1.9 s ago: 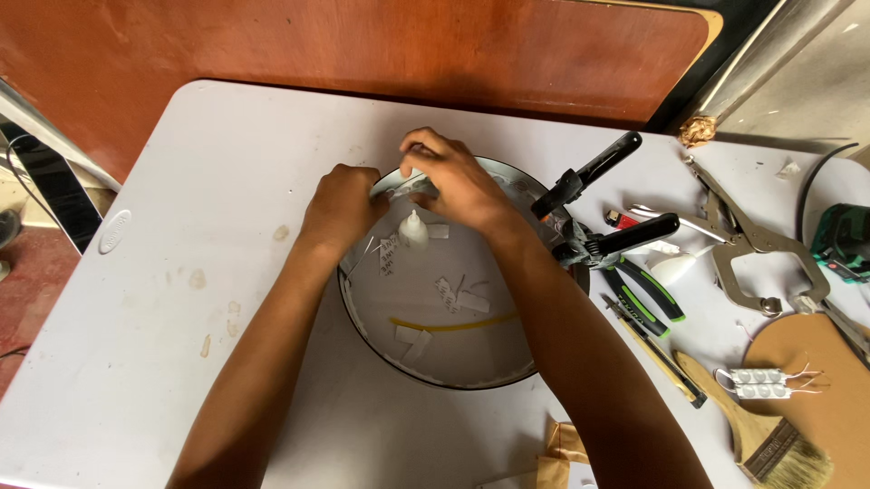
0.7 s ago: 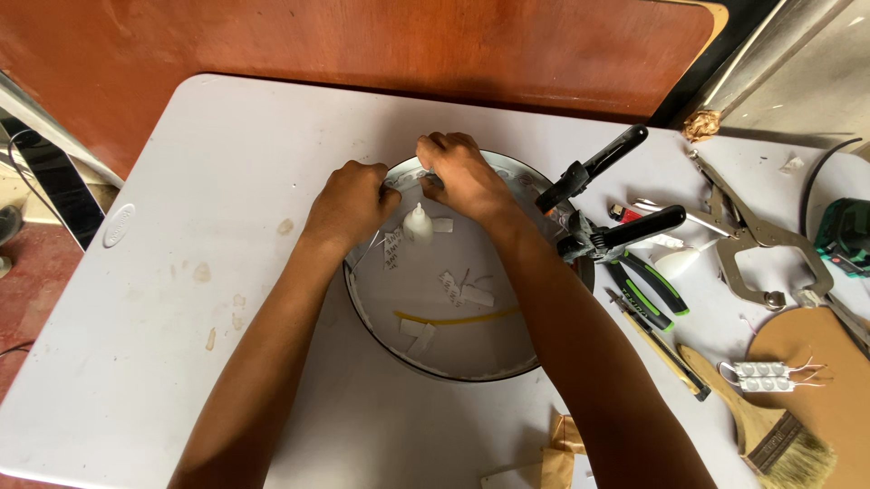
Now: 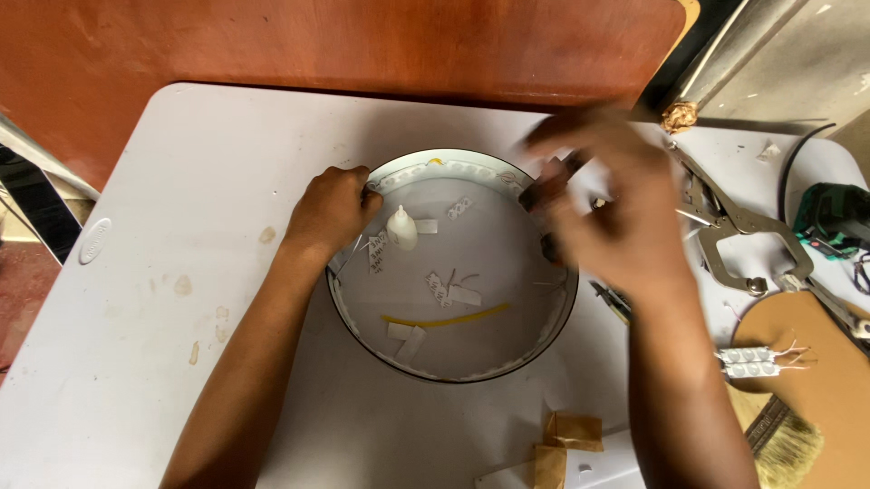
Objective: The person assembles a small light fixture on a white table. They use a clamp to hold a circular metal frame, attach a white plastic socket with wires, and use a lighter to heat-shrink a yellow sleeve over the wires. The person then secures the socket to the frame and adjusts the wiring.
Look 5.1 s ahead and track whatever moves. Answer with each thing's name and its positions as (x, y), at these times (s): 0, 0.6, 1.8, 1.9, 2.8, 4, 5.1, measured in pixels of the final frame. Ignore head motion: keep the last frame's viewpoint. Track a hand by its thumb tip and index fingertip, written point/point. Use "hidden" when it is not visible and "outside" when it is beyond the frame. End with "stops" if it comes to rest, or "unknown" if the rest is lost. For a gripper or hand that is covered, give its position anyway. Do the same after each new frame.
black spring clamp with orange tips: (549, 179) (555, 167) (500, 80) (454, 76) (398, 124) (400, 124) (426, 129)
left hand: (370, 196)/(358, 200) (367, 193)/(354, 203) (366, 198)/(357, 199) (368, 195)/(359, 197) (382, 186)/(381, 173) (378, 186)/(384, 171) (388, 184)/(383, 173)
right hand: (559, 167)/(525, 156) (545, 106)/(558, 106) (470, 120)/outside (436, 107)/(471, 8) (400, 88)/(378, 53) (406, 102)/(381, 62) (449, 97)/(442, 68)

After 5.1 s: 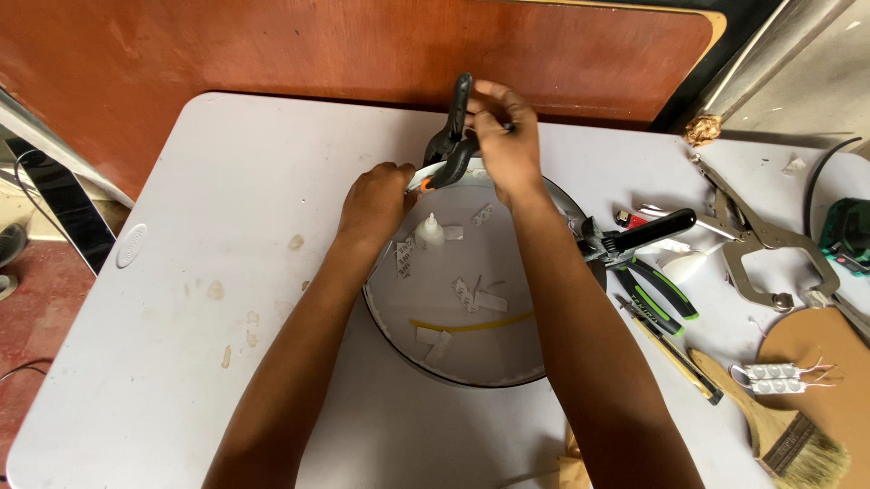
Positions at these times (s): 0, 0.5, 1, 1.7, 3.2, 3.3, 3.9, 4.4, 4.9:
right hand: (479, 112)/(474, 85) (505, 80)/(497, 72) (461, 94)/(455, 70) (450, 99)/(438, 74) (421, 212)/(427, 235) (417, 207)/(423, 231) (417, 221)/(424, 238) (419, 221)/(428, 233) (418, 221)/(432, 234)

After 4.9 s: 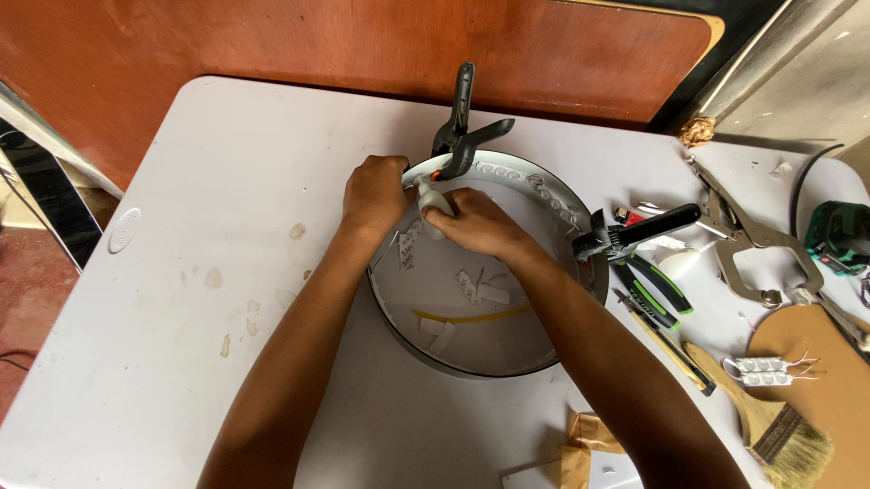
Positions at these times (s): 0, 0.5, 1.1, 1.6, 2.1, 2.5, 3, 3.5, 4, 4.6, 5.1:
small white glue bottle: (434, 209) (440, 211) (418, 266) (407, 251) stops
left hand: (408, 190)/(405, 184) (408, 191)/(406, 179) (397, 210)/(402, 189) (416, 187)/(427, 180) (407, 181)/(403, 192) (407, 173)/(397, 194) (408, 177)/(401, 192) (405, 176)/(399, 195) (407, 179)/(400, 192) (409, 183)/(401, 186) (406, 184)/(404, 185)
right hand: (427, 210)/(439, 224) (430, 221)/(447, 233) (442, 272)/(423, 260) (417, 182)/(416, 175) (417, 169)/(421, 163) (421, 169)/(427, 165) (418, 179)/(417, 175) (418, 183)/(415, 179) (427, 201)/(421, 206) (425, 177)/(436, 178) (426, 167)/(424, 170)

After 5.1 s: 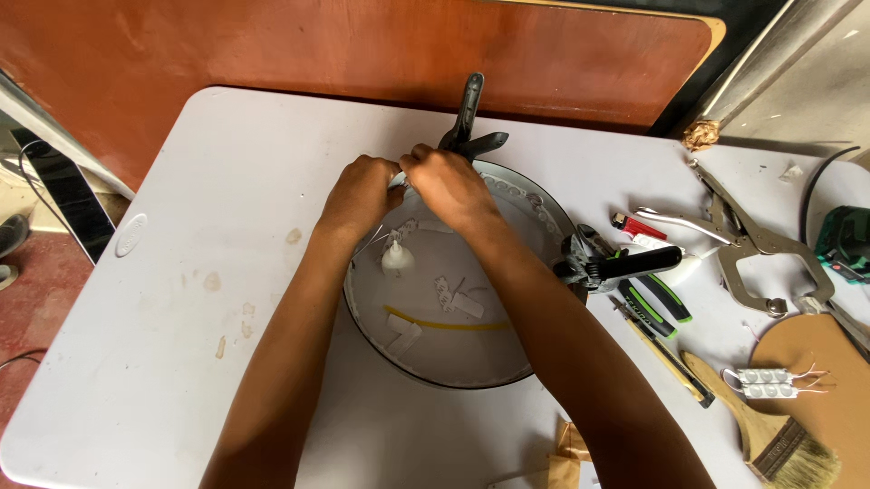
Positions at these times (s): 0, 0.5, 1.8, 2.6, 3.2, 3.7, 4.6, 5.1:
small white glue bottle: (396, 258) (396, 258) (396, 258) (430, 204) (424, 205) (422, 205) (424, 222) (420, 207)
right hand: (419, 174)/(416, 177) (415, 176)/(408, 172) (413, 191)/(410, 160) (412, 214)/(431, 217) (410, 208)/(426, 217) (410, 207)/(423, 218) (418, 237)/(429, 232) (407, 217)/(425, 214)

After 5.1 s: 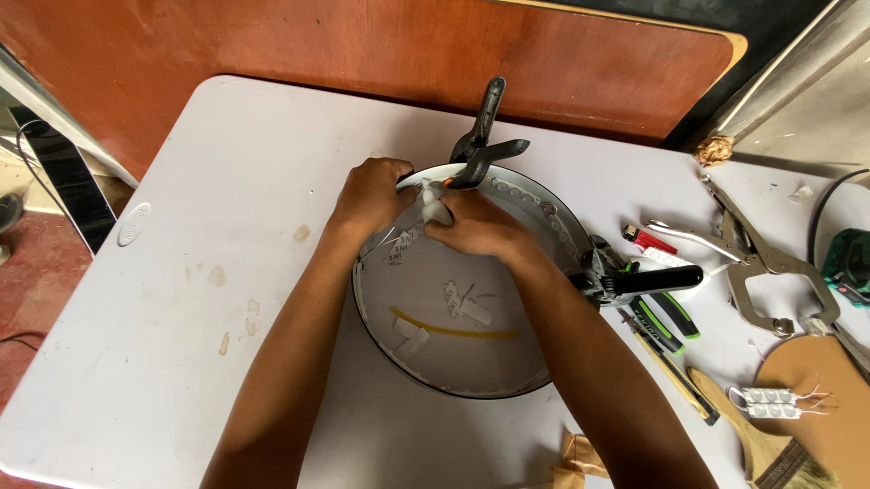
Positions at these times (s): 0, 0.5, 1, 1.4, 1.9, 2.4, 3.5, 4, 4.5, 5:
round black-rimmed light frame: (474, 280) (474, 279) (475, 281) (475, 279) (476, 280) (475, 280) (470, 269) (480, 258) (534, 286) (539, 285)
black spring clamp with orange tips: (612, 283) (612, 283) (612, 283) (612, 283) (612, 283) (612, 283) (612, 283) (612, 283) (612, 283) (657, 165)
small white glue bottle: (434, 209) (432, 207) (434, 205) (435, 207) (437, 213) (435, 261) (523, 311) stops
left hand: (414, 188)/(415, 188) (413, 187)/(414, 190) (415, 185)/(414, 189) (415, 186)/(412, 190) (416, 187)/(413, 191) (414, 184)/(413, 189) (393, 195)/(392, 190) (363, 230)/(360, 221) (409, 290)/(399, 298) (503, 228)/(500, 225)
right hand: (421, 219)/(437, 217) (423, 222)/(440, 225) (426, 215)/(439, 223) (424, 212)/(437, 217) (424, 229)/(436, 236) (442, 280)/(425, 260) (465, 302)/(433, 216) (585, 239)/(622, 241) (615, 228)/(632, 212) (581, 171)/(644, 102)

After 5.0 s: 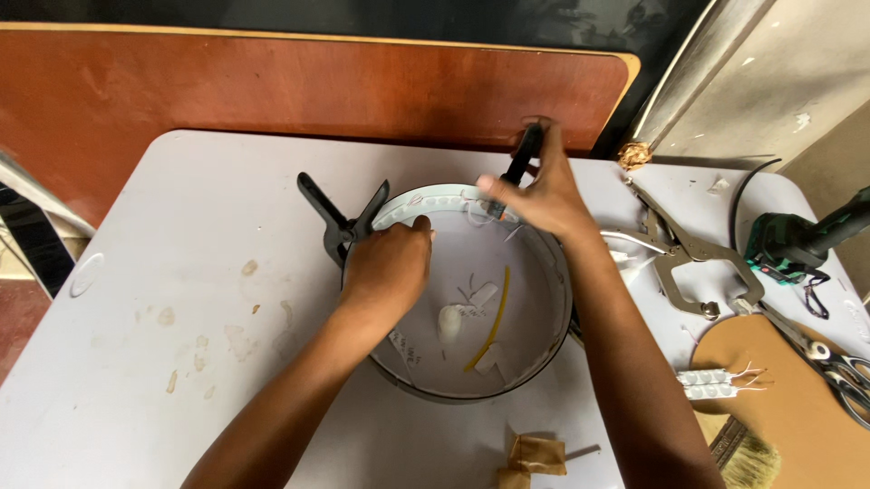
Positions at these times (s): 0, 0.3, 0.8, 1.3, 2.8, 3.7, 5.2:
round black-rimmed light frame: (457, 291) (458, 292) (454, 293) (455, 292) (442, 286) stops
black spring clamp with orange tips: (515, 170) (537, 166) (607, 220) (601, 255) (608, 257) stops
left hand: (415, 241)/(417, 239) (450, 211)/(455, 219) (452, 197)/(464, 180) (447, 193)/(470, 179) (479, 249)/(483, 239) (430, 189)/(440, 176) (446, 194)/(447, 193)
right hand: (480, 184)/(527, 120) (502, 170)/(538, 135) (542, 184)/(605, 172) (535, 211)/(590, 212) (526, 226)/(514, 211) (472, 208)/(455, 203) (471, 206)/(469, 200)

